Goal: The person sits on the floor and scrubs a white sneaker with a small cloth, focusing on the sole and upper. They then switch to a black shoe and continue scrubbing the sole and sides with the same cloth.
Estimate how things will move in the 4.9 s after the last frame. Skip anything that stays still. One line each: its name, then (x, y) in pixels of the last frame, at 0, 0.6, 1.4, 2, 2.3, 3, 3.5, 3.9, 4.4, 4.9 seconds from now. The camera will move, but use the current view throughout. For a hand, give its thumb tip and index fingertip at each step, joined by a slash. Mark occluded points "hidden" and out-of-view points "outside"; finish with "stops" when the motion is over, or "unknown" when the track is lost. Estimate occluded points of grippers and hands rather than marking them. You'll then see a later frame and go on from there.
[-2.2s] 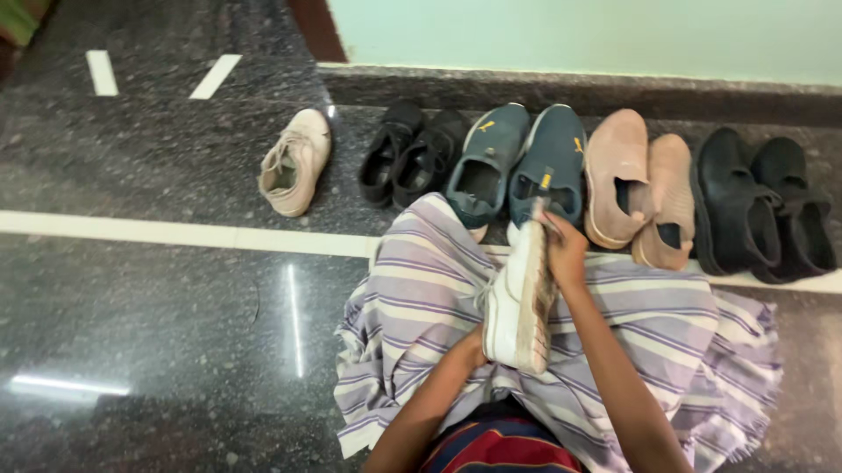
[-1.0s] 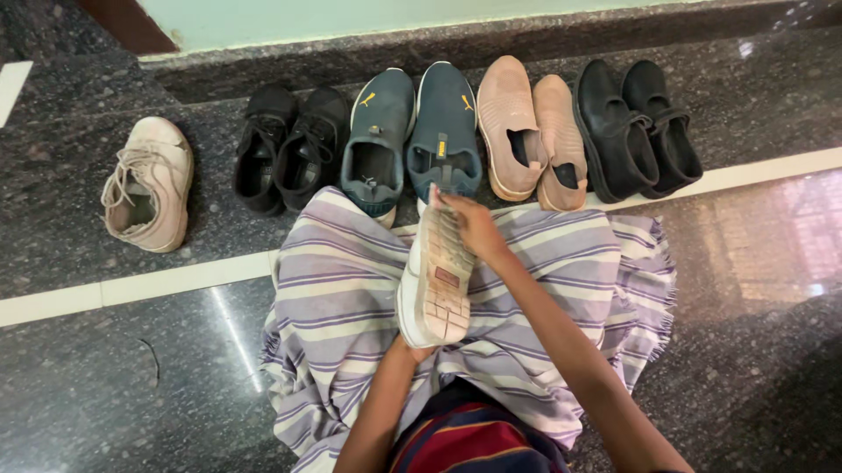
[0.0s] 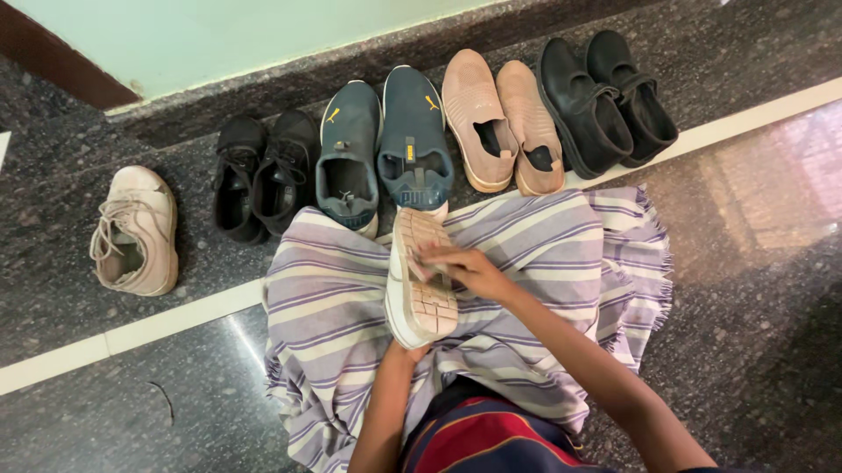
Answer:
white lace-up sneaker: (420, 280) (419, 274) (424, 278) (423, 281) (416, 282) (419, 278) (455, 277) (458, 280) (447, 275) (433, 284)
small pink and green striped cloth: (424, 263) (436, 252) (472, 287) (441, 285) (454, 271) (444, 292) (492, 282) (443, 204) (473, 312) (463, 334)
left hand: (424, 293)/(437, 280) (420, 290)/(433, 276) (420, 292)/(432, 277) (421, 292)/(434, 278) (421, 293)/(432, 279) (423, 292)/(431, 277) (436, 302)/(433, 292) (435, 305)/(438, 290) (438, 302)/(437, 292) (438, 290)/(455, 284)
right hand: (452, 265)/(432, 250) (459, 273)/(441, 254) (496, 285)/(469, 276) (459, 300)/(444, 287) (489, 290)/(460, 268) (468, 319)/(450, 291) (501, 288)/(496, 268) (471, 220)/(447, 195) (493, 338)/(474, 303) (478, 357)/(462, 347)

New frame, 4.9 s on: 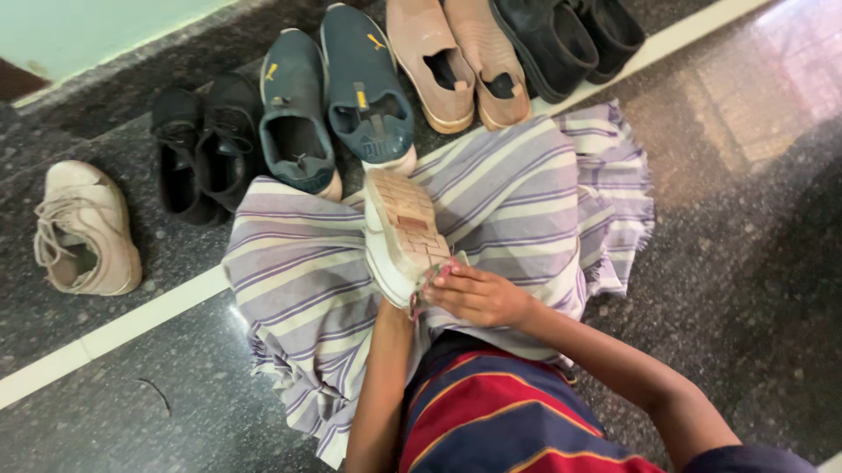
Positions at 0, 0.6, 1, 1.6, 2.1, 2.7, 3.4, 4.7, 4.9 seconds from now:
white lace-up sneaker: (404, 236) (414, 279) (404, 294) (422, 256) (436, 235) (435, 229) (426, 222) (419, 214) (411, 210)
small pink and green striped cloth: (433, 284) (449, 293) hidden hidden hidden (408, 138) (455, 121) (403, 232) (426, 258)
left hand: (409, 242)/(427, 233) (376, 283)/(428, 295) (377, 301)/(428, 330) (442, 343)/(453, 337) (433, 236)/(412, 204) (409, 213)/(412, 193) (396, 214)/(419, 213) (391, 209)/(408, 206) (382, 207)/(403, 200)
right hand: (451, 305)/(433, 298) (480, 300)/(458, 294) (477, 235)/(452, 212) (465, 201)/(446, 195) (455, 187)/(447, 174) (440, 156)/(416, 126) (459, 163)/(449, 129) (436, 257)/(409, 228) (444, 290)/(418, 265)

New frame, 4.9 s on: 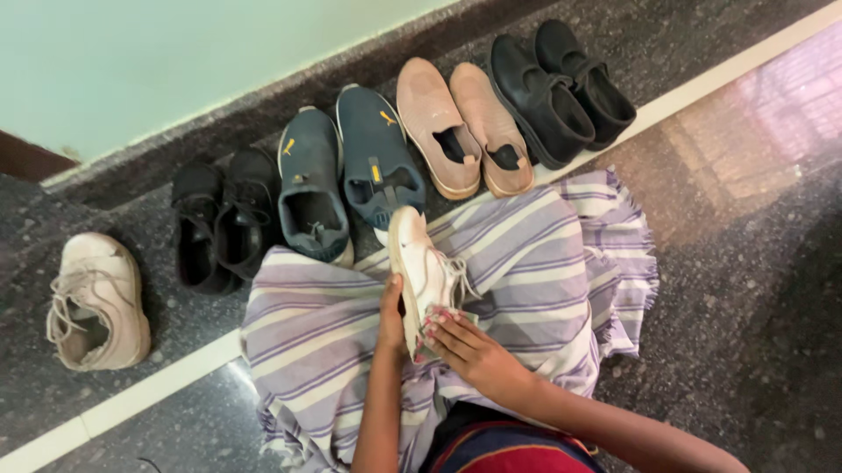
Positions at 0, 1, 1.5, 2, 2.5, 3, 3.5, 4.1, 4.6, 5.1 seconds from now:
white lace-up sneaker: (421, 279) (402, 284) (413, 291) (413, 294) (391, 290) (383, 282) (400, 276) (421, 280) (452, 313) (404, 272)
small pink and green striped cloth: (439, 330) (442, 308) (464, 333) (428, 242) (457, 266) (431, 295) (443, 336) (485, 284) (443, 303) (391, 327)
left hand: (393, 277)/(413, 268) (365, 287)/(391, 269) (376, 286)/(405, 273) (366, 286)/(408, 271) (350, 301)/(399, 272) (343, 295)/(380, 262) (363, 290)/(399, 268) (379, 284)/(419, 271) (433, 326)/(409, 295) (402, 314)/(411, 293)
right hand: (458, 363)/(432, 338) (461, 335)/(448, 323) (483, 335)/(472, 319) (441, 256)/(425, 242) (460, 260)/(459, 252) (445, 316)/(438, 298) (465, 342)/(450, 322) (492, 290)/(485, 280) (477, 297)/(455, 288) (422, 332)/(401, 314)

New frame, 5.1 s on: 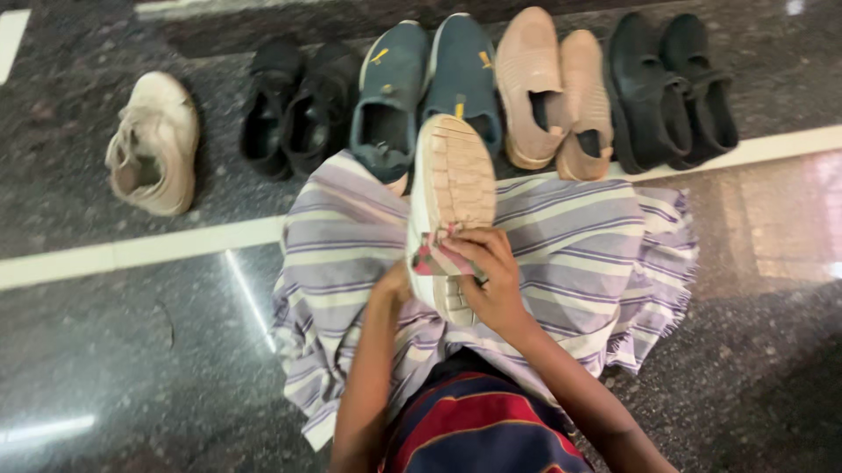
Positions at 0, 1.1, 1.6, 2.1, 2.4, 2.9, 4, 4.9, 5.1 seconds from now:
white lace-up sneaker: (451, 213) (488, 266) (466, 206) (462, 199) (461, 205) (462, 209) (467, 201) (475, 198) (474, 198)
small pink and green striped cloth: (437, 255) (468, 197) (546, 157) (442, 122) (452, 196) (450, 185) (478, 202) (484, 204) (487, 208)
left hand: (437, 253)/(450, 236) (487, 288)/(446, 235) (472, 222)/(449, 175) (465, 211)/(441, 168) (458, 223)/(428, 173) (456, 229)/(442, 179) (455, 222)/(464, 183) (470, 229)/(463, 221) (476, 237)/(463, 223)
right hand: (463, 271)/(452, 245) (469, 210)/(483, 174) (549, 173)/(562, 146) (466, 143)/(460, 114) (463, 217)/(449, 192) (461, 211)/(449, 180) (488, 228)/(485, 187) (501, 242)/(498, 226) (504, 237)/(501, 220)

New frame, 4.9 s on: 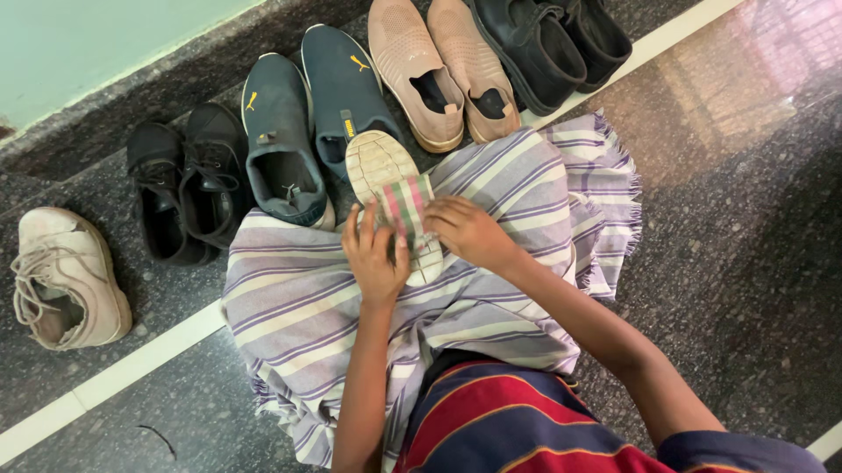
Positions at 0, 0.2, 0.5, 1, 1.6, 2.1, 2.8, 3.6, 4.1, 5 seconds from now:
small pink and green striped cloth: (407, 206) (412, 209) (404, 200) (406, 190) (399, 167) (379, 203) (378, 133) (369, 117) (359, 117) (341, 118)
left hand: (403, 236)/(394, 230) (412, 241)/(395, 231) (408, 230)/(397, 213) (387, 202)/(374, 210) (361, 214)/(348, 208) (364, 190)/(373, 184) (370, 225)/(361, 212) (376, 226)/(364, 209) (375, 221)/(360, 206) (386, 225)/(367, 201)
right hand: (437, 236)/(427, 222) (439, 230)/(428, 216) (429, 204)/(429, 193) (419, 188)/(439, 176) (416, 187)/(402, 170) (386, 218)/(371, 178) (370, 176)/(369, 147) (393, 144)/(380, 115) (360, 166)/(349, 141) (372, 141)/(347, 119)

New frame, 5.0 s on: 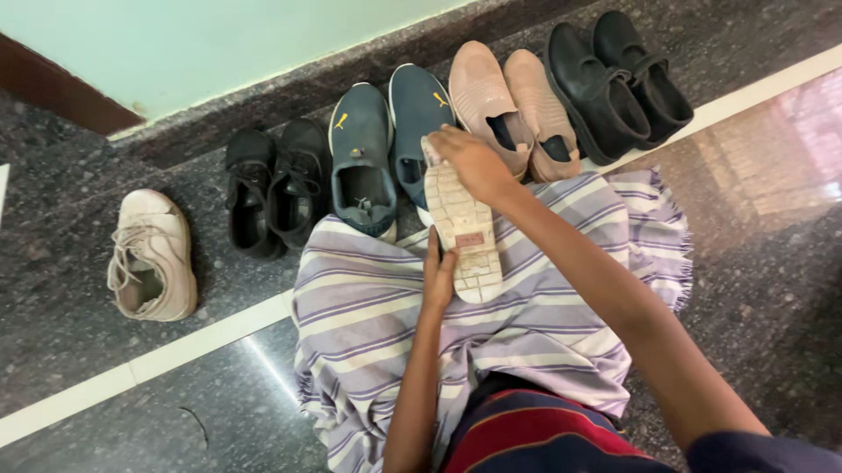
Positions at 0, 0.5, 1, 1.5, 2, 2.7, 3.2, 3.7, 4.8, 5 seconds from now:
white lace-up sneaker: (462, 223) (472, 234) (465, 228) (474, 234) (474, 231) (470, 233) (474, 233) (462, 232) (180, 236) (173, 227)
small pink and green striped cloth: (432, 148) (479, 229) (481, 253) (484, 278) (479, 298) (472, 255) (482, 249) (594, 233) (574, 231) (574, 233)
left hand: (454, 251)/(436, 227) (463, 254)/(435, 231) (455, 246)/(451, 224) (454, 237)/(455, 229) (455, 239)/(450, 227) (448, 244)/(448, 230) (455, 251)/(445, 229) (435, 230)/(438, 236) (194, 266)/(125, 228) (195, 256)/(150, 219)
right hand: (456, 171)/(436, 150) (490, 226)/(460, 212) (480, 261)/(473, 230) (495, 313)/(476, 285) (502, 318)/(472, 298) (503, 287)/(466, 269) (505, 265)/(475, 261) (605, 251)/(594, 209) (581, 238)/(579, 217) (578, 235)/(577, 221)

